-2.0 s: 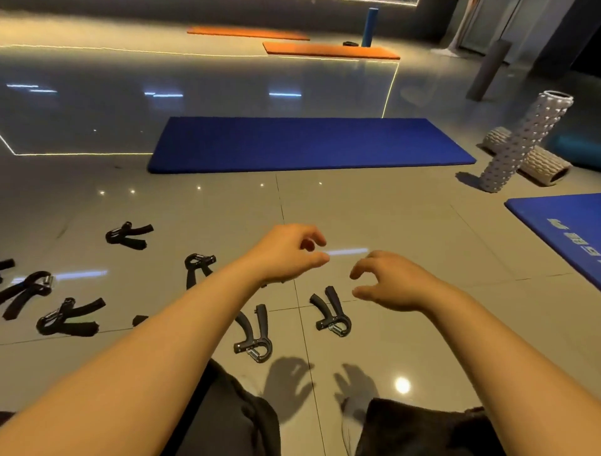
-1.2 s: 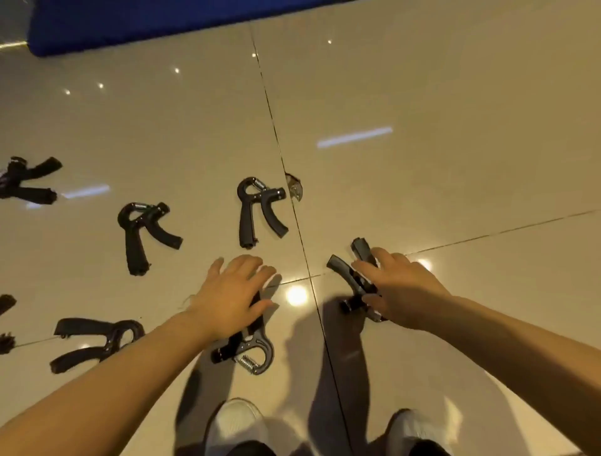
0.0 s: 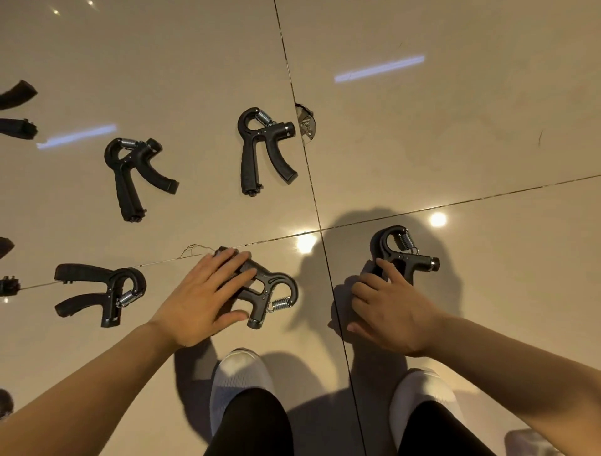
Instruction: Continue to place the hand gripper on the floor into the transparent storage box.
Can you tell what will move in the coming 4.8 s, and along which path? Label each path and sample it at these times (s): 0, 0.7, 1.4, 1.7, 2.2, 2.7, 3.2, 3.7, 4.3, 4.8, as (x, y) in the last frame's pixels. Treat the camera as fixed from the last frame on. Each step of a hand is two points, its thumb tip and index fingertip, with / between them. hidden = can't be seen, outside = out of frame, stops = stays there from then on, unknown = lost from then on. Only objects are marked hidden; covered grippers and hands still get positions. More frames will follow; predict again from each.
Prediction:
dark gray hand gripper: (255, 285) (330, 274) (328, 276) (322, 288) outside hidden hidden hidden outside outside
dark gray hand gripper: (394, 261) (401, 263) (404, 264) (409, 272) outside hidden hidden outside outside outside
left hand: (249, 310)/(250, 268) (308, 306)/(307, 245) (294, 315)/(311, 256) (292, 318)/(309, 262) outside unknown
right hand: (352, 324)/(367, 315) (408, 317)/(425, 255) (416, 314)/(427, 261) (416, 319)/(427, 264) outside/(512, 438) unknown

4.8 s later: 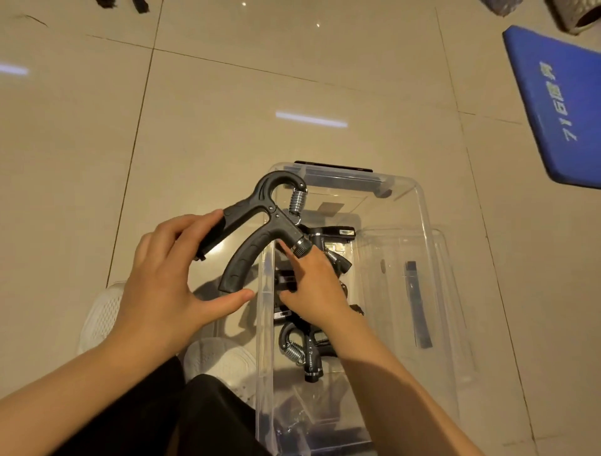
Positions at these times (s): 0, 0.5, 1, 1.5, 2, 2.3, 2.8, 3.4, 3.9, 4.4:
dark gray hand gripper: (265, 222) (258, 226) (255, 223) (259, 224) (249, 217) (254, 210) (323, 275) (311, 309) (305, 237) (305, 240)
left hand: (254, 294)/(227, 210) (253, 292)/(222, 214) (254, 293)/(223, 215) (257, 292)/(228, 217) (260, 290)/(227, 217) (272, 288)/(240, 214) (283, 353)/(287, 257) (276, 362)/(281, 257) stops
right hand: (276, 288)/(280, 233) (289, 300)/(288, 248) (287, 316)/(288, 264) (281, 315)/(279, 268) (315, 251)/(316, 236) (308, 228)/(315, 224) (334, 288)/(344, 279) (339, 345)/(330, 290) (332, 261)/(321, 225) (341, 265)/(333, 226)

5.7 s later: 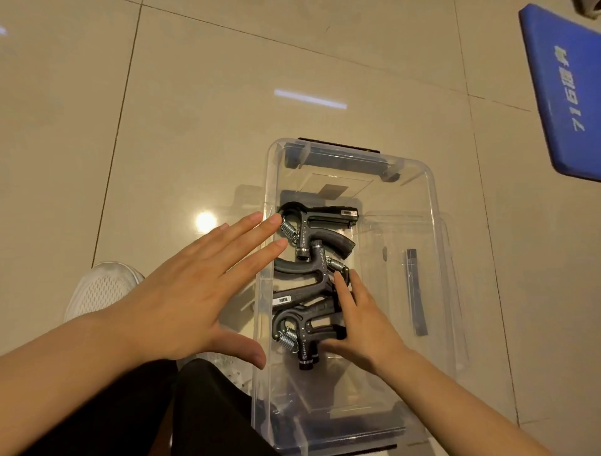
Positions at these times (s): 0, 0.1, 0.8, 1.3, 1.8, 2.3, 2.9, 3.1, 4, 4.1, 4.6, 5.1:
left hand: (276, 353)/(280, 240) (276, 355)/(282, 240) (279, 360)/(288, 245) (278, 361)/(290, 245) (281, 357)/(291, 246) (280, 359)/(291, 245) (273, 353)/(289, 252) (257, 326)/(288, 249) unknown
right hand: (314, 343)/(336, 267) (324, 348)/(330, 275) (359, 329)/(351, 284) (354, 349)/(331, 315) (283, 311)/(291, 257) (268, 309)/(281, 255) (378, 394)/(372, 353) (383, 392)/(372, 352) unknown

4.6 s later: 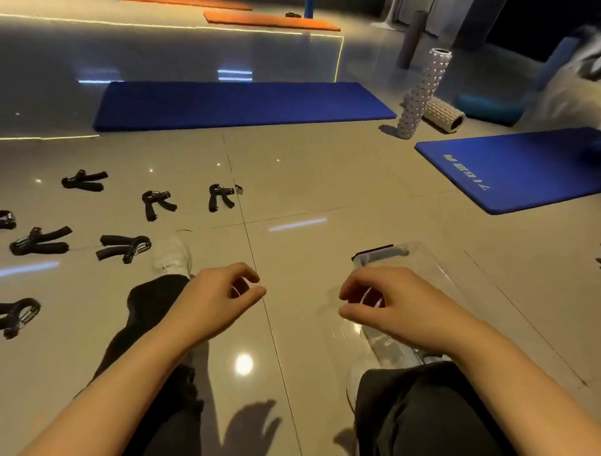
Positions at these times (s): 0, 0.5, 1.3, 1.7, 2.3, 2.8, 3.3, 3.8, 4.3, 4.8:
dark gray hand gripper: (157, 202) (157, 202) (157, 202) (157, 202) (159, 205) (175, 206) (163, 201) (153, 213) (158, 215) (191, 226)
dark gray hand gripper: (221, 196) (221, 196) (221, 196) (221, 196) (223, 200) (203, 198) (229, 212) (228, 212) (226, 210) (227, 220)
left hand: (271, 291)/(266, 278) (160, 210)/(162, 212) (173, 151)/(173, 155) (170, 194)/(156, 191) (181, 205)/(154, 201) (185, 212)/(167, 199) (162, 198)/(162, 198) (144, 214)/(136, 212) (171, 221)/(154, 213) (193, 232)/(181, 221)
right hand: (338, 305)/(336, 298) (235, 243)/(234, 243) (210, 163)/(210, 159) (212, 204)/(212, 195) (221, 225)/(216, 210) (198, 204)/(199, 187) (230, 214)/(231, 206) (219, 219)/(227, 206) (216, 218)/(224, 204) (228, 227)/(234, 211)

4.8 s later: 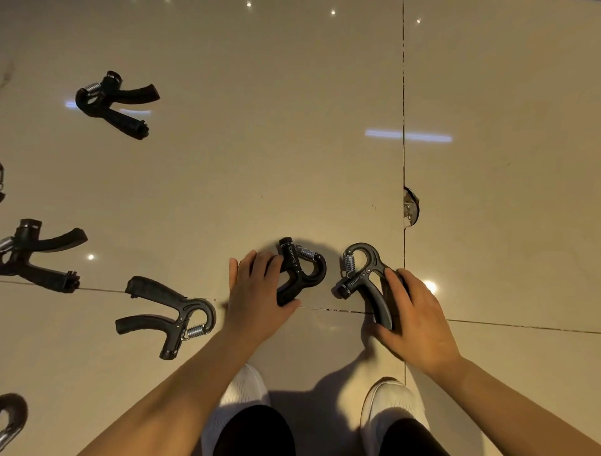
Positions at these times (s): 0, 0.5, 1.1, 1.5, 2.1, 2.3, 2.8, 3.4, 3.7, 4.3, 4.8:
dark gray hand gripper: (294, 270) (285, 282) (304, 383) outside hidden hidden hidden hidden outside outside outside
dark gray hand gripper: (365, 280) (376, 301) (392, 351) outside hidden hidden hidden outside outside outside outside
left hand: (295, 306)/(277, 264) (265, 334)/(271, 275) (297, 452)/(290, 362) outside unknown
right hand: (371, 328)/(389, 274) (376, 347)/(396, 286) (389, 388)/(413, 314) outside unknown

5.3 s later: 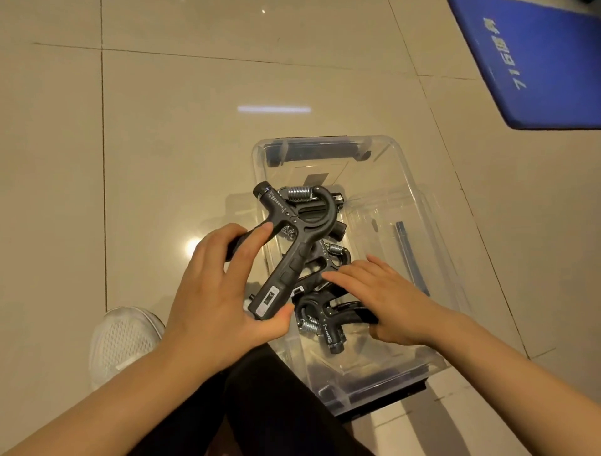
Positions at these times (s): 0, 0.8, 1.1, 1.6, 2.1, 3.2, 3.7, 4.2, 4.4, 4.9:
dark gray hand gripper: (294, 237) (283, 235) (288, 236) (288, 271) (322, 243) (313, 264) (315, 262) stops
left hand: (288, 304)/(266, 222) (286, 307)/(258, 226) (285, 306)/(257, 225) (288, 316)/(279, 244) (304, 324)/(276, 226) (306, 331)/(290, 240) stops
right hand: (362, 321)/(322, 269) (358, 319)/(332, 280) (330, 280)/(332, 240) (298, 296)/(253, 224) (317, 271)/(312, 202) (304, 306)/(286, 237) (290, 311)/(285, 234) (284, 310)/(277, 231) (286, 308)/(280, 234) (286, 313)/(274, 232)

